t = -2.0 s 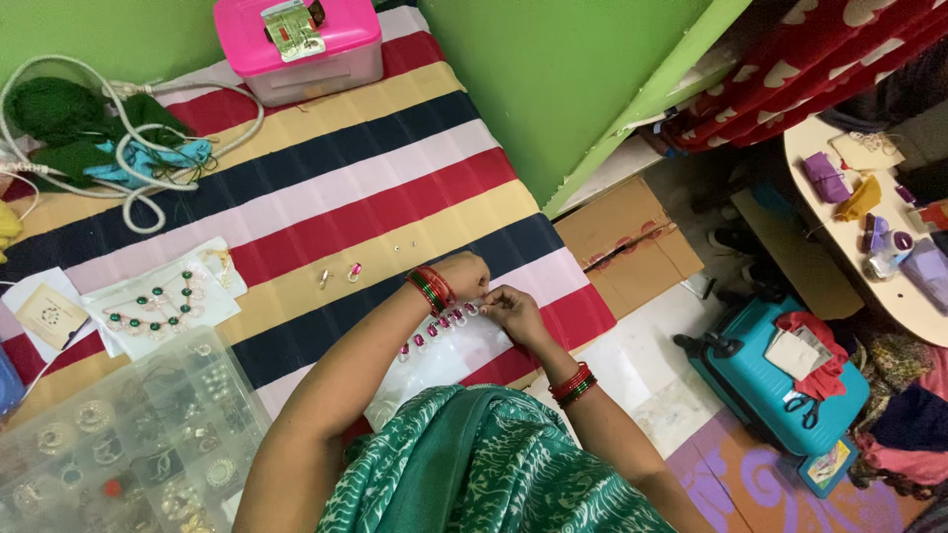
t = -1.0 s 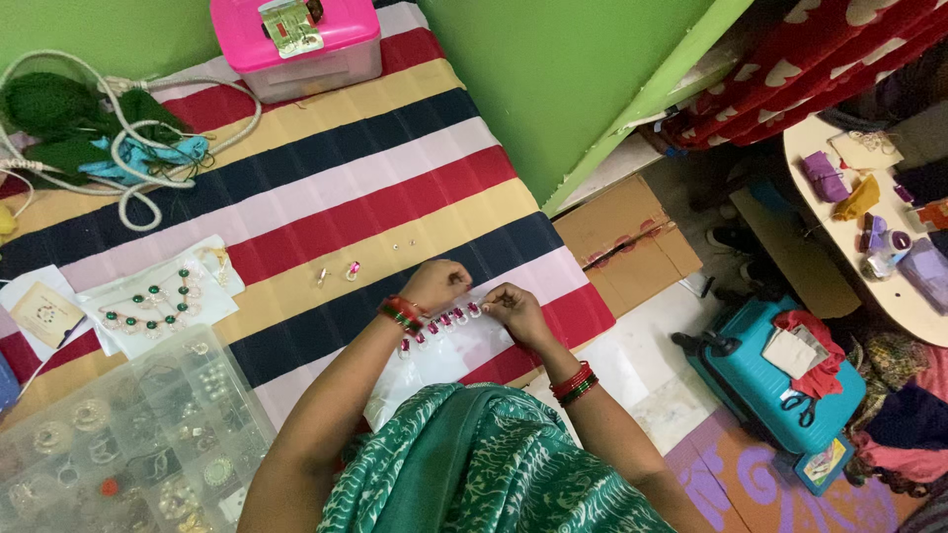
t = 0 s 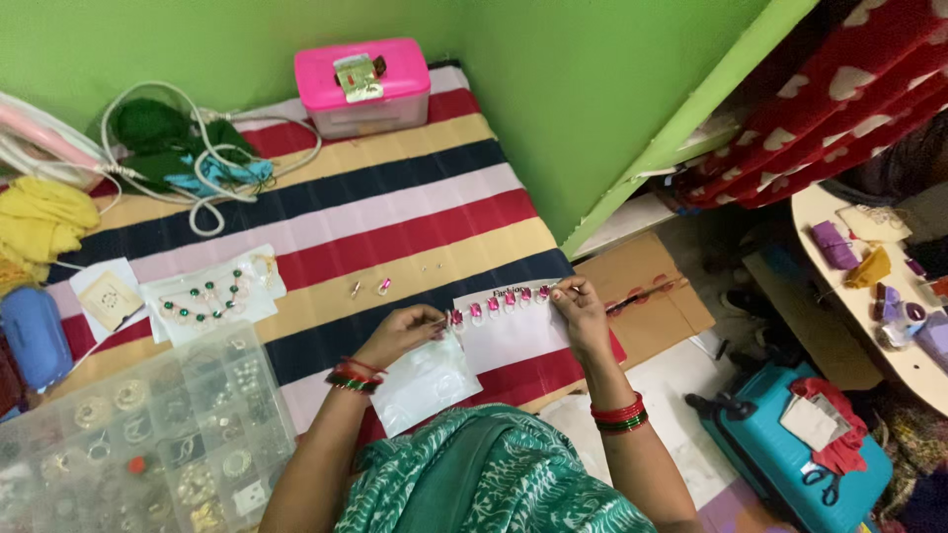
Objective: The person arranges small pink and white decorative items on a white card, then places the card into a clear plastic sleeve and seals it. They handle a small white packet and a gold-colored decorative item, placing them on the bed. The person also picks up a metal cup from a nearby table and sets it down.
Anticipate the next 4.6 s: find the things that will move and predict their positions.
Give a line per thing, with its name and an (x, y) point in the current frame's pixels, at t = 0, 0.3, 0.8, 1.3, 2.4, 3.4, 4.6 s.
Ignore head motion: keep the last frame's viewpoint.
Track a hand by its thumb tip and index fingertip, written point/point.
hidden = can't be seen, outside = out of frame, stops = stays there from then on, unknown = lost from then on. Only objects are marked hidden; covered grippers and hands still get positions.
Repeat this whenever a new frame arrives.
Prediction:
white Fashion card with pink stone necklace: (507, 320) (531, 324) (544, 337) (538, 334) (510, 309) (475, 296) (498, 312)
left hand: (438, 325)/(446, 320) (469, 319)/(474, 318) (501, 330)/(499, 323) (479, 316)/(485, 307) (434, 292)/(447, 296) (420, 298)/(428, 278) (434, 294)/(451, 286)
right hand: (556, 295)/(562, 288) (575, 293)/(580, 289) (587, 299)/(589, 293) (583, 292)/(586, 289) (560, 262)/(563, 258) (535, 249)/(537, 246) (547, 255)/(550, 249)

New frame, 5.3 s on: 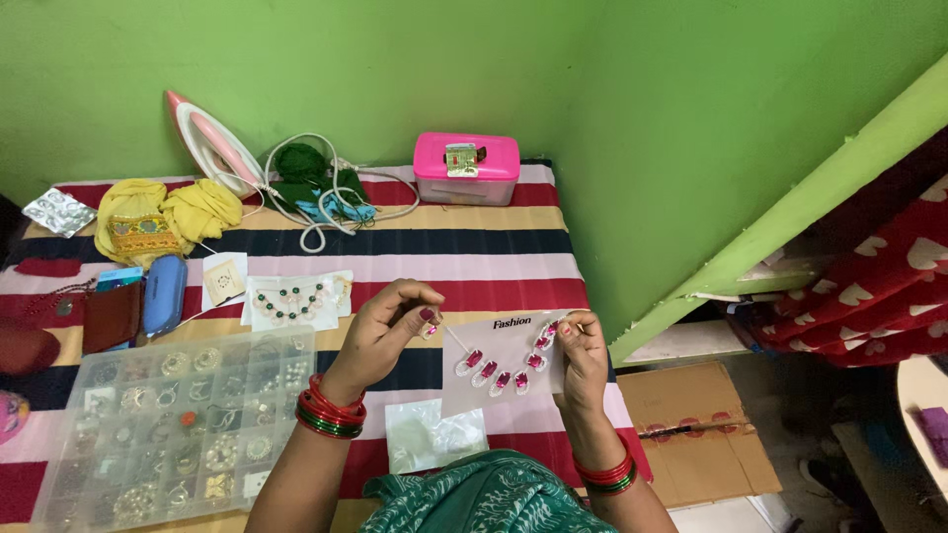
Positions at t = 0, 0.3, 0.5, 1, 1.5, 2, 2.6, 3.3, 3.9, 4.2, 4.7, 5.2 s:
white Fashion card with pink stone necklace: (502, 361) (502, 361) (502, 361) (506, 366) (499, 354) (505, 338) (482, 346) (476, 346) (475, 341) (479, 339) (478, 340) (473, 350)
left hand: (426, 312)/(436, 302) (433, 309)/(442, 299) (445, 311)/(456, 302) (439, 303)/(445, 296) (472, 330)/(474, 314) (448, 317)/(456, 303) (430, 333)/(443, 323) (421, 331)/(433, 323) (417, 329)/(430, 309) (417, 331)/(431, 306) (419, 345)/(436, 323) (428, 350)/(430, 343)
right hand: (564, 327)/(570, 324) (566, 328)/(570, 324) (561, 327)/(566, 325) (566, 330)/(570, 327) (566, 328)/(570, 324) (568, 319)/(573, 317) (553, 333)/(560, 308) (553, 328)/(546, 320) (550, 324)/(544, 316) (551, 313)/(546, 310) (556, 318)/(550, 315) (521, 342)/(513, 337)

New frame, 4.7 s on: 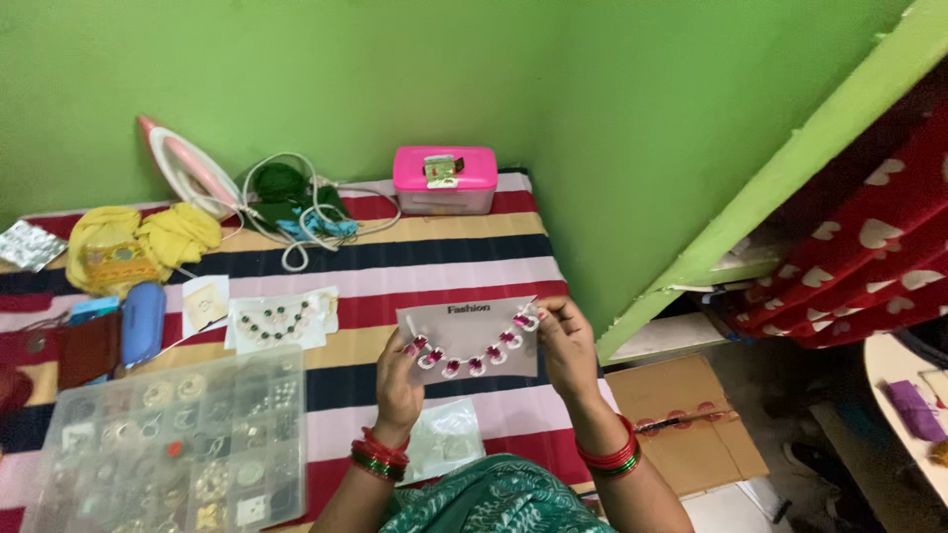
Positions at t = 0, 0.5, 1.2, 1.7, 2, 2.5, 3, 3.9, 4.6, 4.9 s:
white Fashion card with pink stone necklace: (468, 339) (464, 350) (484, 379) (494, 399) (497, 417) (502, 449) (488, 481) (478, 482) (386, 396) (352, 378)
left hand: (410, 349)/(426, 326) (419, 353)/(420, 346) (434, 367)/(443, 357) (443, 384)/(453, 368) (449, 397)/(457, 380) (450, 419)/(465, 409) (455, 452)/(452, 408) (460, 469)/(477, 443) (361, 390)/(367, 373) (324, 378)/(323, 364)
right hand: (542, 312)/(536, 310) (510, 338)/(502, 334) (501, 351)/(489, 346) (499, 366)/(490, 359) (500, 379)/(487, 363) (506, 403)/(500, 398) (472, 435)/(469, 427) (468, 440)/(463, 416) (494, 337)/(492, 334) (481, 344)/(482, 340)

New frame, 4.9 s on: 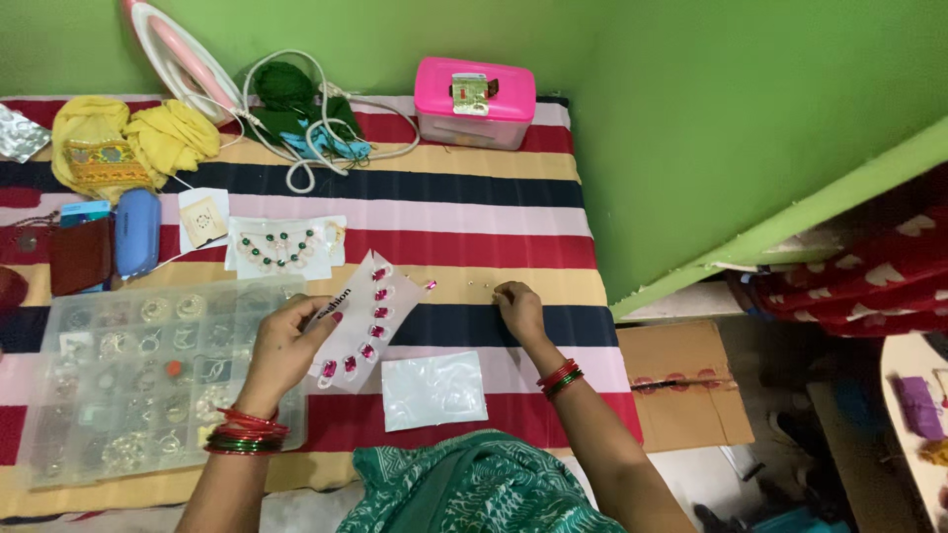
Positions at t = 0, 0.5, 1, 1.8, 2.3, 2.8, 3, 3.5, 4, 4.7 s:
white Fashion card with pink stone necklace: (364, 321) (353, 316) (389, 309) (450, 327) (461, 332) (451, 339) (459, 335) (462, 336) (468, 344) (473, 350)
pink stone earring: (430, 286) (425, 281) (443, 278) (457, 354) (474, 348) (468, 352) (469, 357) (479, 377) hidden hidden
left hand: (336, 319)/(335, 303) (325, 320)/(325, 307) (360, 314)/(364, 300) (423, 339)/(437, 316) (436, 341)/(455, 319) (435, 346)/(450, 328) (444, 356)/(450, 338) (441, 389)/(456, 359) (442, 397)/(455, 368) (455, 407)/(454, 384)
right hand: (497, 293)/(498, 289) (425, 286)/(434, 277) (454, 288)/(458, 273) (467, 342)/(465, 327) (478, 341)/(478, 326) (472, 347)/(474, 332) (476, 350)/(476, 338) (483, 362)/(485, 357) (486, 370)/(489, 369) (489, 378)/(492, 379)

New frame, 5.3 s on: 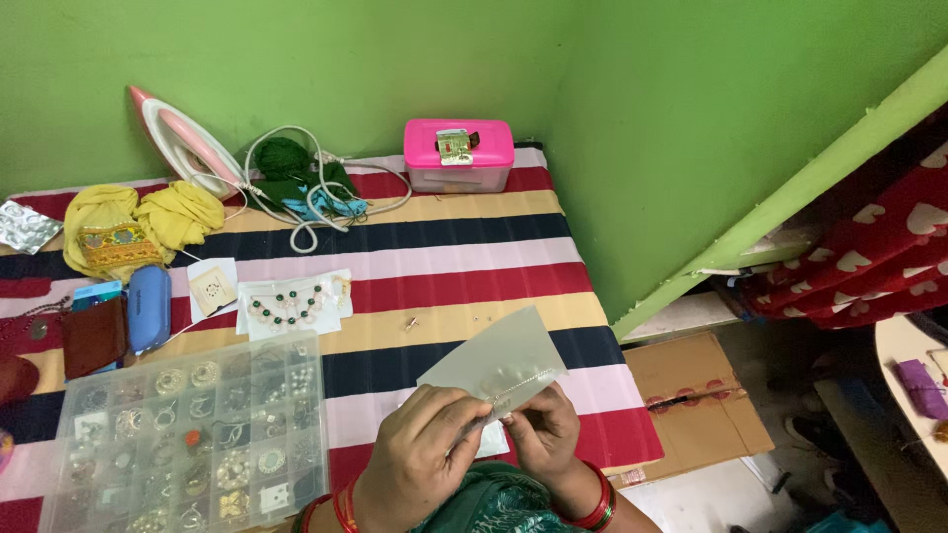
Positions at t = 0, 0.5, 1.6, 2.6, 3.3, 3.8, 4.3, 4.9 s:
white Fashion card with pink stone necklace: (489, 372) (489, 369) (491, 360) (494, 362) (485, 378) (444, 359) (388, 359) (421, 378)
left hand: (482, 426)/(482, 403) (481, 428)/(476, 405) (477, 402)/(473, 399) (492, 419)/(480, 395) (462, 395)/(461, 383) (424, 378)/(418, 367) (371, 379)/(366, 368) (409, 407)/(417, 387)
right hand: (506, 412)/(514, 402) (505, 414)/(513, 406) (508, 411)/(511, 396) (503, 399)/(513, 391) (482, 387)/(485, 381) (562, 322)/(564, 319) (490, 324)/(491, 321) (488, 307)/(485, 309)

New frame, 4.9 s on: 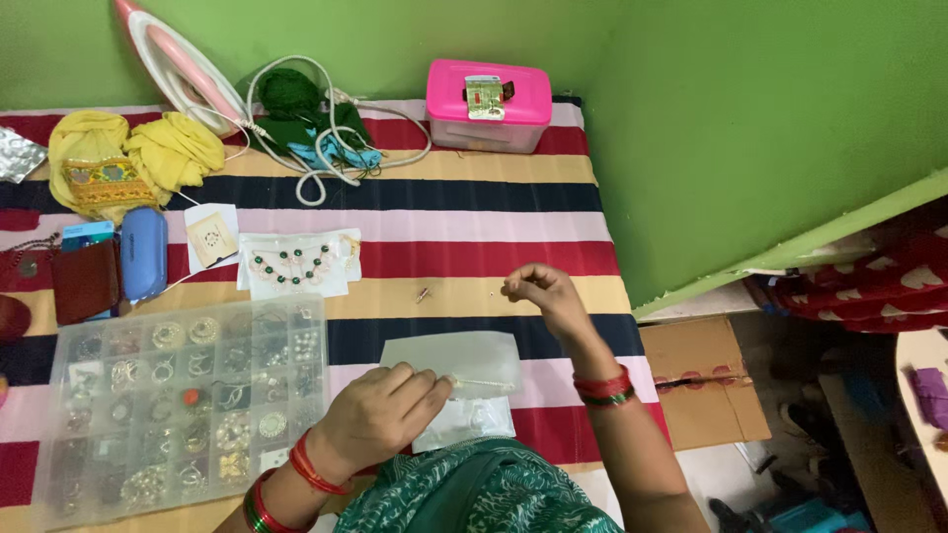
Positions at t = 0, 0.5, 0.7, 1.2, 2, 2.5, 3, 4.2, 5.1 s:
white Fashion card with pink stone necklace: (449, 369) (466, 420) (472, 428) (479, 449) (490, 458) (475, 410) (480, 403) (494, 405) (482, 380)
tiny earring back: (505, 290) (474, 411) (476, 425) (481, 438) (485, 447) hidden hidden hidden hidden
left hand: (434, 399)/(445, 379) (453, 442)/(463, 424) (455, 451)/(465, 432) (457, 463)/(466, 446) (456, 465)/(463, 452) (459, 440)/(472, 413) (467, 429)/(478, 400) (477, 441)/(486, 417) (417, 390)/(426, 366)
right hand: (515, 282)/(511, 284) (479, 406)/(473, 401) (482, 420)/(475, 415) (483, 425)/(476, 425) (491, 446)/(481, 438) (499, 432)/(496, 406) (500, 442)/(502, 405) (513, 438)/(505, 422) (532, 370)/(528, 357)

